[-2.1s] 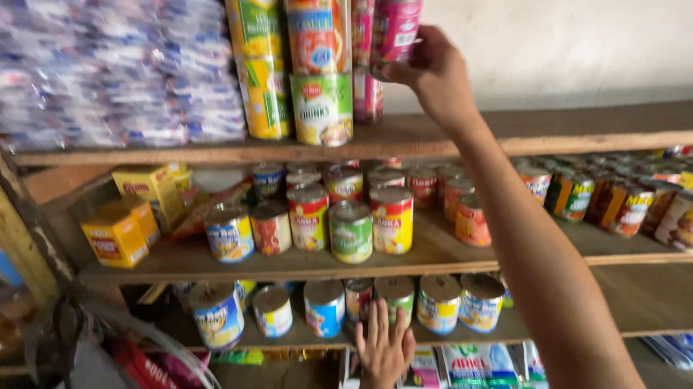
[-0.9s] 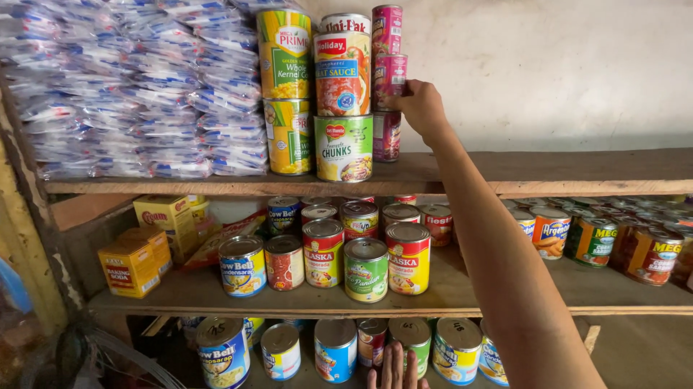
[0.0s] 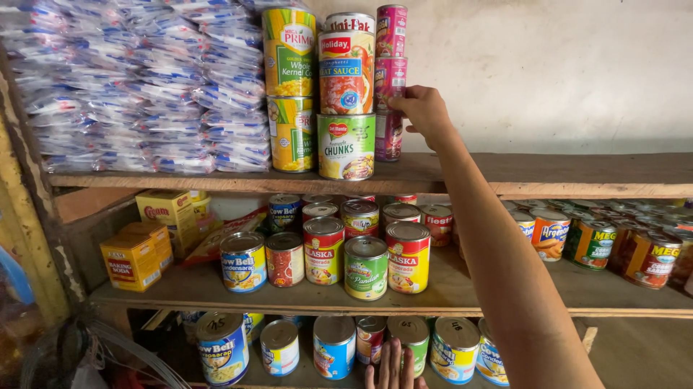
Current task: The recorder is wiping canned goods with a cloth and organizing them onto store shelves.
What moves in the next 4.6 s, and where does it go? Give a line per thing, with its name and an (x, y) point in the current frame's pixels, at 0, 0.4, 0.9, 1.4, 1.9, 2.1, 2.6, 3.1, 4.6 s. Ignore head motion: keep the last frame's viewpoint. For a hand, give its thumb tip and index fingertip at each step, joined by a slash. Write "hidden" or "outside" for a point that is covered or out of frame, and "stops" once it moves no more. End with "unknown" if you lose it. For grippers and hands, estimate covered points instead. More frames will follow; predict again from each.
left hand: (418, 374)/(404, 346) (418, 382)/(404, 354) (417, 365)/(406, 340) (370, 355)/(351, 354) outside outside outside outside outside
right hand: (392, 99)/(395, 98) (406, 102)/(411, 103) (584, 293)/(585, 287) outside outside outside outside outside outside

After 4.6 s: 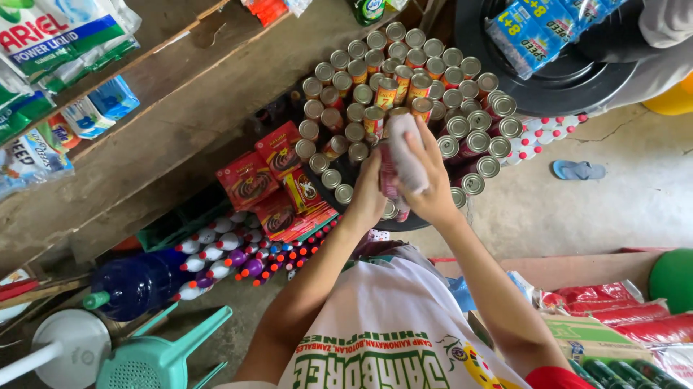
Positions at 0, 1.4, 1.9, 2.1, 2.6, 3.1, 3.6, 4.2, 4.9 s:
pale grey wiping cloth: (406, 153) (398, 183) (411, 153) (383, 200) (387, 181) (407, 175) (402, 188) (388, 189) (402, 196)
small pink can: (388, 171) (379, 172) (384, 170) (375, 156) (368, 167) (371, 168) (381, 177) (363, 158) (376, 161)
left hand: (379, 152)/(399, 142) (368, 159)/(386, 153) (367, 152)/(389, 148) (355, 155)/(386, 153) (349, 162)/(387, 155) (385, 189)/(375, 148) (390, 194)/(382, 155) (346, 161)/(376, 155) (351, 162)/(379, 157)
right hand: (389, 187)/(401, 142) (393, 209)/(402, 169) (398, 184)/(408, 143) (384, 224)/(384, 186) (383, 207)/(391, 167) (413, 202)/(399, 163) (411, 209)/(397, 172) (396, 218)/(392, 177) (405, 225)/(398, 183)

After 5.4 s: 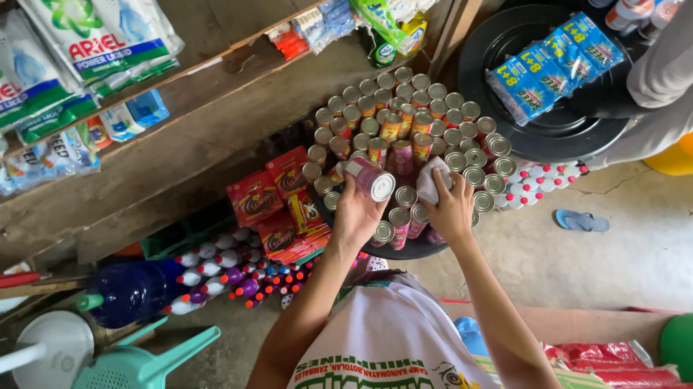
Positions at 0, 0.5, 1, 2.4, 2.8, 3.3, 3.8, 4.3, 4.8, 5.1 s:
pale grey wiping cloth: (432, 179) (424, 192) (403, 197) (403, 197) (403, 197) (403, 197) hidden hidden hidden hidden
small pink can: (369, 177) (373, 196) (327, 212) (159, 248) (130, 254) outside outside hidden hidden hidden
left hand: (346, 176)/(368, 167) (352, 187)/(375, 175) (301, 205)/(318, 187) (129, 272)/(156, 243) (142, 297)/(134, 272) outside outside outside outside outside
right hand: (425, 203)/(434, 170) (406, 204)/(412, 180) (347, 214)/(332, 207) (167, 262)/(163, 240) (136, 271)/(128, 250) outside outside unknown

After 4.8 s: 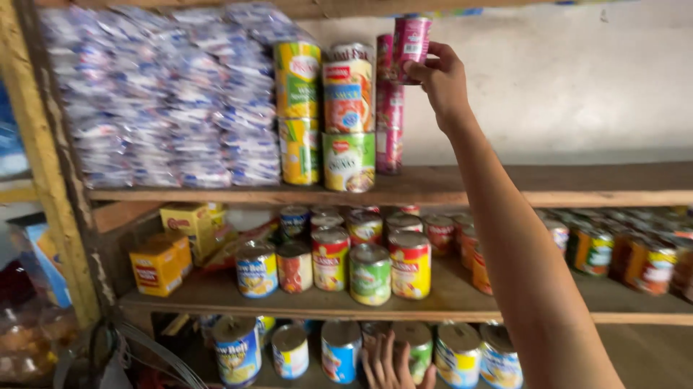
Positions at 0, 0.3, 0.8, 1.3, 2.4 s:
small pink can: (410, 49) (399, 40) (398, 58) (396, 62) (400, 74)
left hand: (432, 363)/(402, 343) (427, 371)/(404, 351) (428, 378)/(412, 362) (433, 388)/(416, 369) (425, 384)/(408, 368)
right hand: (410, 64)/(418, 44) (398, 52)/(407, 38) (401, 69)/(402, 57) (402, 71)/(396, 69) (408, 77)/(400, 83)

